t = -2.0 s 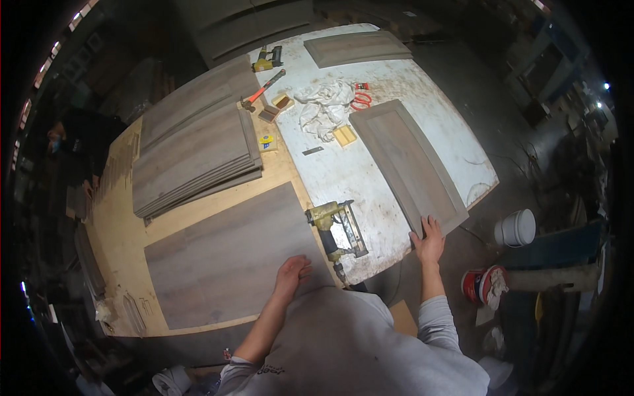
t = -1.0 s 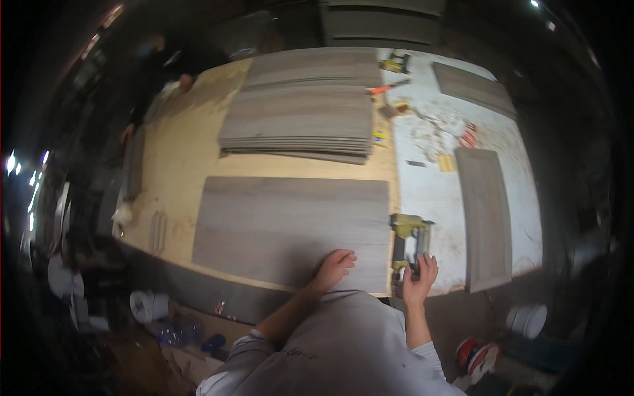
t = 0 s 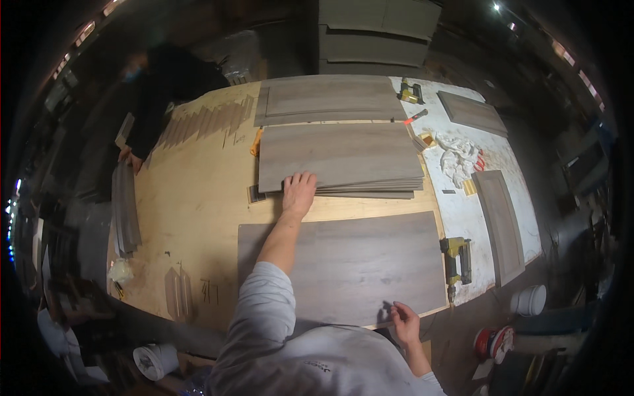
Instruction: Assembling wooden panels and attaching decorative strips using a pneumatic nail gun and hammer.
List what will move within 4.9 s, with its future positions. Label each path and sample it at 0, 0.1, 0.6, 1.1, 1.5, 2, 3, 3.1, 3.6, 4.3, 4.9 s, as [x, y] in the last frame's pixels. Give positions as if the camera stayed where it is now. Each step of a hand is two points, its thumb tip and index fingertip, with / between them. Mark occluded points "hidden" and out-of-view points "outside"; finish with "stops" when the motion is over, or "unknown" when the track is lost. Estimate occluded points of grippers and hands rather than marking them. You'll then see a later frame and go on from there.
flat gray wood panel: [342, 153] [344, 153] [345, 240] [341, 268] [355, 265] stops
left hand: [314, 188]/[314, 175] [314, 189]/[316, 177] [316, 283]/[323, 277] [300, 309]/[295, 297] [281, 313]/[266, 303] [344, 298]/[343, 285] [453, 156]/[453, 147] [448, 127]/[447, 117] [449, 120]/[447, 114] stops
right hand: [392, 311]/[394, 304] [390, 306]/[391, 299] [397, 268]/[389, 263] [413, 290]/[413, 289] [385, 281]/[390, 267] [423, 318]/[431, 308] [466, 255]/[467, 255] [467, 258]/[467, 260] [472, 255]/[471, 254] stops

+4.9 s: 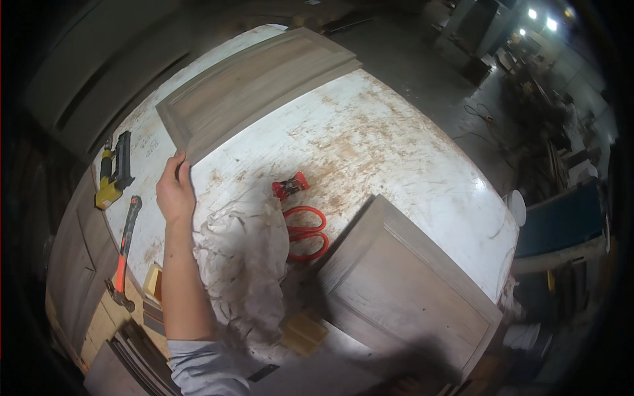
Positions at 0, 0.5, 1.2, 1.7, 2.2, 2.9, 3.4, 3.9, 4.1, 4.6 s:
framed gray cabinet door: [253, 84] [260, 82] [300, 71] outside hidden hidden hidden hidden hidden hidden
orange-handled claw hammer: [124, 253] [124, 253] [124, 253] [124, 253] [124, 253] [124, 253] [124, 253] [124, 253] [134, 249] outside
left hand: [185, 162]/[183, 155] [210, 154]/[193, 136] [161, 216]/[151, 189] unknown
right hand: [379, 394]/[378, 391] [377, 395]/[377, 392] [363, 385]/[363, 378] [469, 377]/[421, 363] outside outside outside [135, 286]/[131, 273] [136, 262]/[132, 255] unknown

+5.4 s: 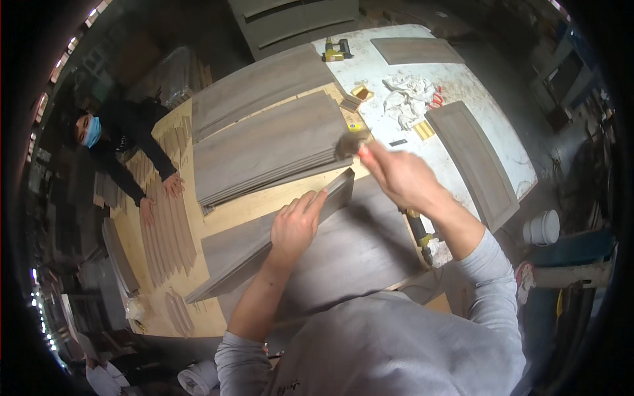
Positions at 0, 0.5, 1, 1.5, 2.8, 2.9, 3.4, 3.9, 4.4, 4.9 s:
framed gray cabinet door: [277, 236] [272, 231] [294, 221] [309, 213] [308, 264] [302, 264] [290, 263] [299, 282] [296, 270] [375, 180]
orange-handled claw hammer: [381, 170] [399, 171] [393, 181] [393, 172] [387, 197] stops
left hand: [317, 208]/[323, 192] [317, 208]/[322, 193] [331, 195]/[339, 180] [325, 199]/[334, 184] [321, 298]/[321, 280] [292, 294]/[281, 281] [216, 300]/[217, 302] [194, 320]/[200, 323] [211, 316]/[215, 305] [279, 252]/[284, 244]
right hand: [367, 161]/[377, 158] [389, 159]/[387, 164] [385, 166]/[374, 179] [384, 162]/[376, 174] [363, 213]/[362, 207] [356, 217]/[356, 210] [342, 216]/[352, 203] [368, 227]/[378, 231] [371, 234]/[369, 224] [485, 169]/[446, 155]

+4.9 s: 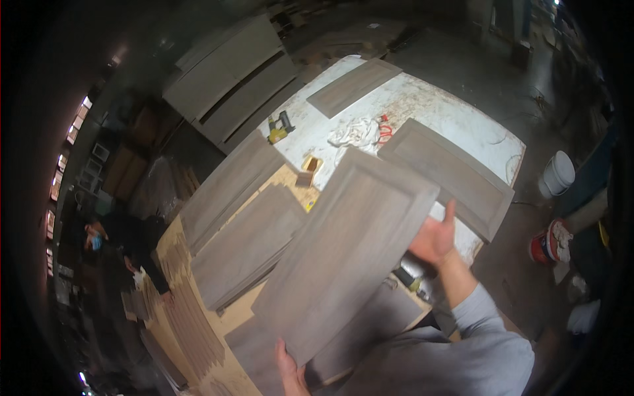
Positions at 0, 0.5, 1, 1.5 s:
framed gray cabinet door: [342, 252] [355, 103] [346, 82] [349, 87]
left hand: [280, 338]/[286, 329] [315, 140]/[316, 138] [311, 96]/[311, 97] [301, 94]/[294, 103]
right hand: [438, 202]/[391, 208] [384, 163]/[373, 157] [381, 218]/[377, 209] [384, 213]/[382, 205]

